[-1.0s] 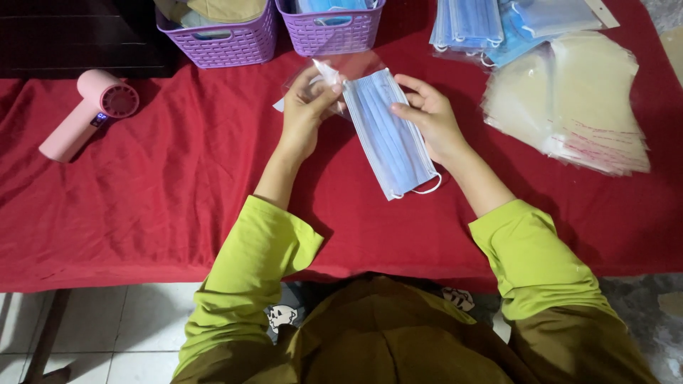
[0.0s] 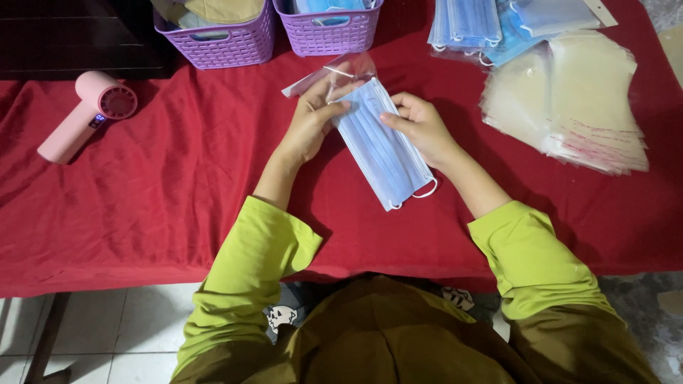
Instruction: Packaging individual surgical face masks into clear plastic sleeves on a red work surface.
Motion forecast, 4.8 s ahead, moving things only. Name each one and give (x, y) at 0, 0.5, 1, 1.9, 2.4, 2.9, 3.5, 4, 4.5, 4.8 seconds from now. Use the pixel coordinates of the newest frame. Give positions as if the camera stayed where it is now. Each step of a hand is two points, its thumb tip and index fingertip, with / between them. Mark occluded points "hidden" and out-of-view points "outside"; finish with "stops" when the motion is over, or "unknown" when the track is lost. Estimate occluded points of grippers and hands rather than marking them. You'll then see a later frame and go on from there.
blue surgical face mask: (384, 144) (385, 143) (386, 150) (354, 92) (352, 87) (351, 78) (356, 81) (348, 78) (332, 72) (337, 77)
clear plastic sleeve with white header: (333, 81) (337, 80) (341, 83) (305, 62) (308, 69) (324, 68) (328, 73) (323, 66) (313, 67) (319, 71)
left hand: (351, 105)/(349, 65) (352, 107)/(351, 68) (354, 111)/(356, 68) (316, 78)/(291, 41) (338, 79)/(289, 38) (366, 102)/(358, 86) (347, 92)/(328, 67) (357, 96)/(343, 75) (340, 84)/(327, 69) (345, 88)/(333, 74)
right hand: (380, 116)/(378, 108) (380, 118)/(391, 105) (378, 125)/(389, 83) (392, 115)/(391, 98) (389, 105)/(392, 92) (390, 101)/(394, 90) (394, 96)/(398, 90) (399, 92)/(401, 86) (396, 100)/(401, 85) (399, 100)/(400, 94)

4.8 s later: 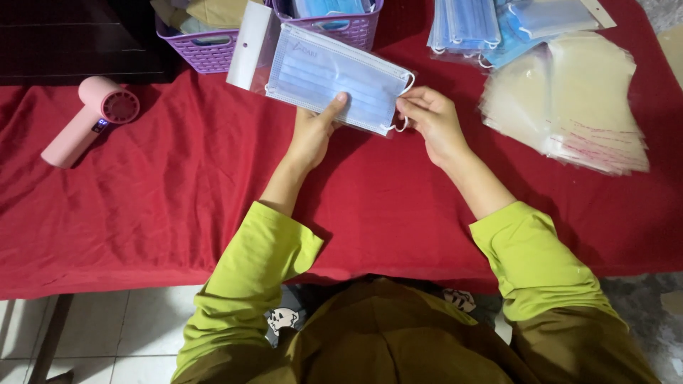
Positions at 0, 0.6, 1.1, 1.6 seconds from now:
clear plastic sleeve with white header: (319, 74) (321, 76) (325, 73) (332, 87)
left hand: (345, 90)/(333, 76) (347, 93)/(335, 81) (360, 101)/(347, 82) (356, 99)/(350, 91)
right hand: (399, 102)/(400, 96) (391, 106)/(400, 84) (388, 112)/(397, 90) (398, 108)/(411, 81)

